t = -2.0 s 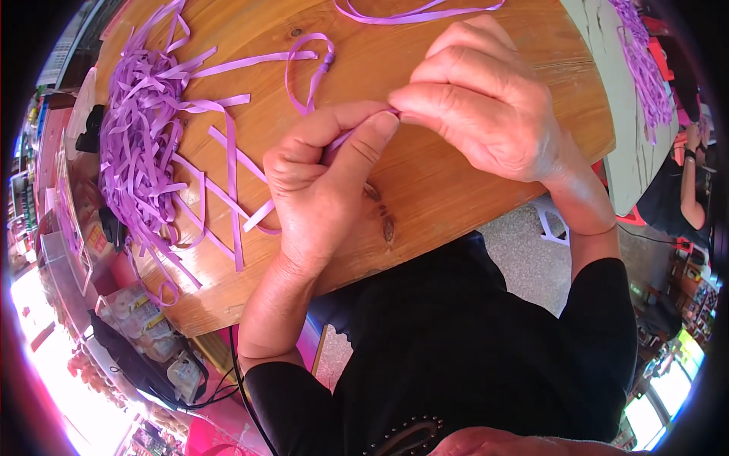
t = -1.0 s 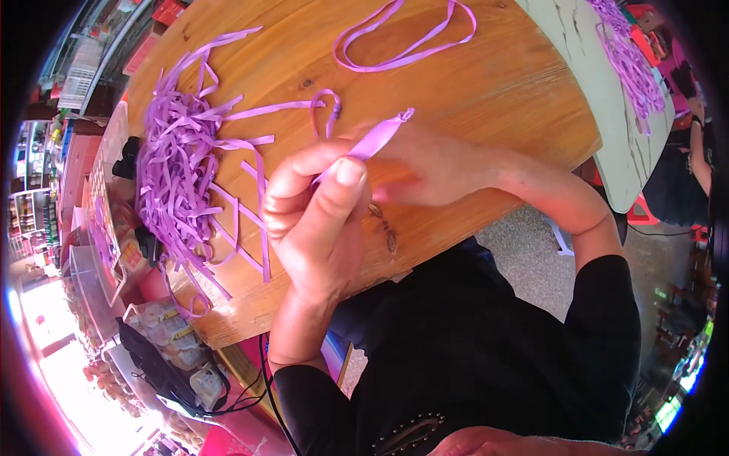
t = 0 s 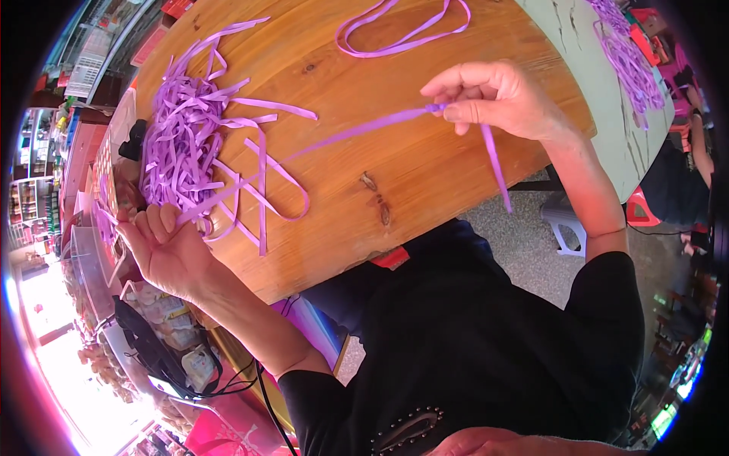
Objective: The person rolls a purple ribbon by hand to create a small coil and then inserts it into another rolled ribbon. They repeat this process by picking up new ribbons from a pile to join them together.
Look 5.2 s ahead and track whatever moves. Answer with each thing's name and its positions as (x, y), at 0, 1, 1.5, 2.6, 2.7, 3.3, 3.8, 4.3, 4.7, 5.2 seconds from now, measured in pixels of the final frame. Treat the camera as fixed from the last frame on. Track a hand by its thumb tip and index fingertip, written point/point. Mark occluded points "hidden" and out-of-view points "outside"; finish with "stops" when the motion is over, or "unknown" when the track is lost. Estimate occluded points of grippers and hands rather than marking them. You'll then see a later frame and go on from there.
purple ribbon with small clasp: (347, 135) (367, 130) (325, 119) (382, 117) (383, 115) (388, 119) (362, 103) (366, 114) (283, 174) (367, 119)
left hand: (121, 227)/(124, 214) (317, 151)/(316, 145) (311, 132)/(309, 110) (377, 127)/(376, 121) (374, 126)/(375, 120) (375, 123)/(370, 115) (370, 124)/(365, 110) (366, 125)/(366, 120) stops
right hand: (450, 112)/(432, 99) (449, 106)/(440, 97) (419, 103)/(414, 94) (416, 108)/(403, 101) (411, 103)/(392, 95) (417, 127)/(391, 124) (386, 116)/(361, 103) (381, 129)/(358, 105) (390, 121)/(362, 117) (381, 109)/(362, 93)

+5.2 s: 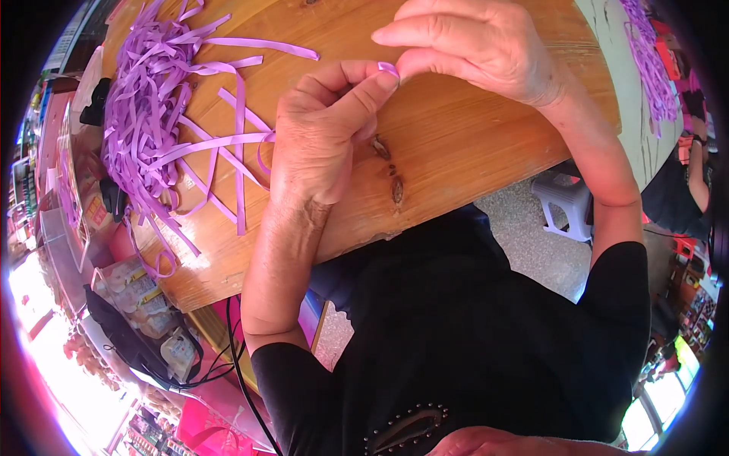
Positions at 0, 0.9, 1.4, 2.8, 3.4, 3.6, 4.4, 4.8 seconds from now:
purple ribbon with small clasp: (387, 70) (368, 63) (365, 61) (388, 55) (384, 57) (260, 131) (378, 57) (384, 66)
left hand: (381, 80)/(382, 78) (364, 75)/(359, 61) (354, 79)/(354, 61) (370, 83)/(370, 67) (361, 79)/(363, 68) (371, 71)/(370, 60) (351, 76)/(349, 68) (360, 78)/(353, 73)
right hand: (410, 59)/(391, 32) (385, 54)/(382, 66) (391, 63)/(385, 46) (431, 51)/(427, 53) (422, 32)/outside (393, 58)/(375, 59) (451, 54)/outside (425, 48)/(424, 44)

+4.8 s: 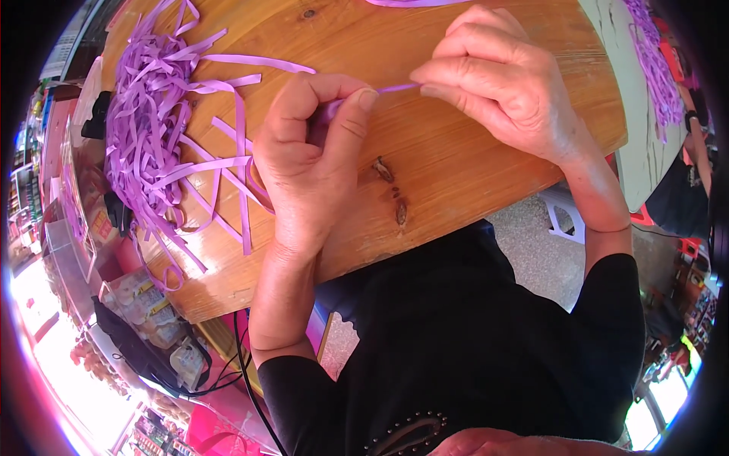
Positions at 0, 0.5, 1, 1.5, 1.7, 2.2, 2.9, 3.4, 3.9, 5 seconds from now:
purple ribbon with small clasp: (390, 89) (380, 72) (373, 78) (382, 95) (366, 106) (364, 90) (372, 82) (361, 87) (368, 88) (383, 94)
left hand: (365, 100)/(358, 94) (365, 92)/(360, 76) (381, 98)/(377, 94) (380, 99)/(382, 94) (365, 99)/(362, 94) (366, 93)/(366, 89) (363, 107)/(359, 89) (363, 102)/(356, 83) (370, 112)/(358, 88) (371, 109)/(379, 90)
right hand: (433, 70)/(432, 68) (406, 99)/(367, 72) (402, 95)/(378, 77) (408, 88)/(396, 81) (422, 112)/(393, 84) (404, 98)/(397, 72) (398, 98)/(402, 90) (399, 117)/(398, 106) (390, 77)/(393, 84) (399, 71)/(394, 86)

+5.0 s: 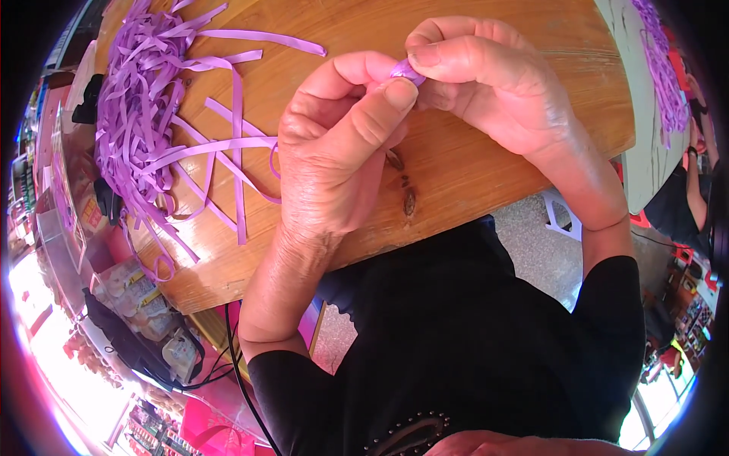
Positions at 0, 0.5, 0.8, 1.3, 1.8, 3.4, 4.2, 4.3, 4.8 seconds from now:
purple ribbon with small clasp: (406, 72) (386, 63) (385, 63) (391, 58) (385, 63) (404, 68) (347, 101) (397, 71) (399, 70)
left hand: (393, 86)/(402, 66) (351, 75)/(381, 60) (356, 75)/(383, 54) (373, 74)/(386, 46) (371, 78)/(383, 61) (391, 88)/(392, 68) (387, 80)/(389, 69) (381, 80)/(380, 71) (373, 83)/(371, 71)
right hand: (423, 50)/(416, 65) (419, 72)/(416, 45) (427, 74)/(422, 57) (451, 70)/(431, 40) (432, 69)/(420, 59) (428, 49)/(424, 48) (443, 84)/(416, 46) (449, 72)/(433, 45) (439, 75)/(418, 22)

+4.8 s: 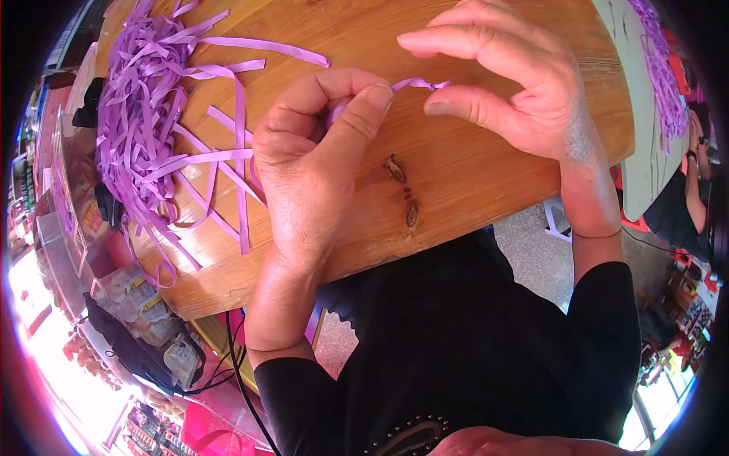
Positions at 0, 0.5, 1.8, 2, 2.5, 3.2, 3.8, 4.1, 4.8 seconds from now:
purple ribbon with small clasp: (404, 83) (391, 68) (400, 30) (426, 24) (370, 44) (327, 61) (315, 144) (310, 143) (327, 130)
left hand: (379, 96)/(376, 85) (391, 97)/(379, 75) (221, 133)/(212, 124) (203, 153)/(196, 146) (135, 213)/(138, 206) (110, 238)/(112, 227) (210, 173)/(215, 141) (276, 155)/(286, 140) (328, 149)/(321, 134)
right hand: (445, 91)/(425, 36) (532, 4)/outside (573, 33)/(559, 12) (622, 37)/(604, 18) (651, 49)/(639, 34) unknown

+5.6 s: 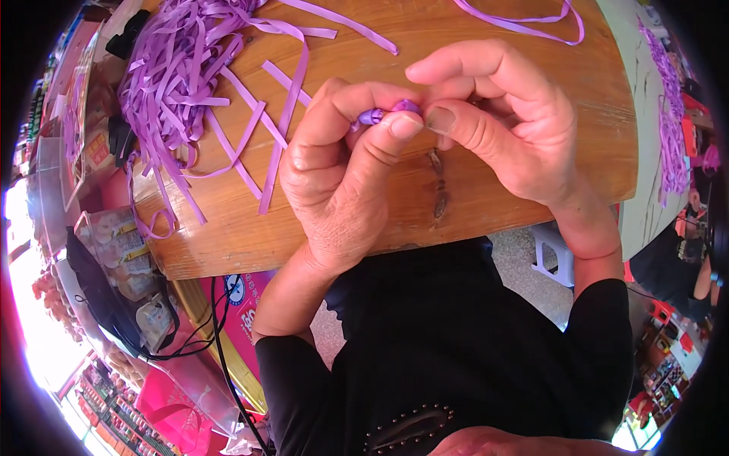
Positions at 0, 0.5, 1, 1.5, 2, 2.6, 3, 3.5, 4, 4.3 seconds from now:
purple ribbon with small clasp: (390, 112) (387, 105) (392, 112) (388, 108) (393, 39) (432, 57) (418, 53) (429, 104) (454, 101) (450, 107)
left hand: (413, 116)/(409, 95) (392, 113)/(404, 92) (410, 125)/(410, 98) (406, 120)/(407, 90) (348, 32)/(373, 10) (451, 51)/(457, 28) (434, 36)/(443, 18) (373, 46)/(381, 29) (438, 70)/(433, 45) (413, 78)/(417, 42)
right hand: (434, 115)/(416, 71) (456, 124)/(433, 75) (450, 129)/(419, 60) (451, 120)/(436, 90) (406, 125)/(408, 90) (433, 90)/(425, 55) (429, 75)/(424, 41) (486, 70)/(478, 32) (478, 58)/(480, 3) (501, 59)/(482, 6)

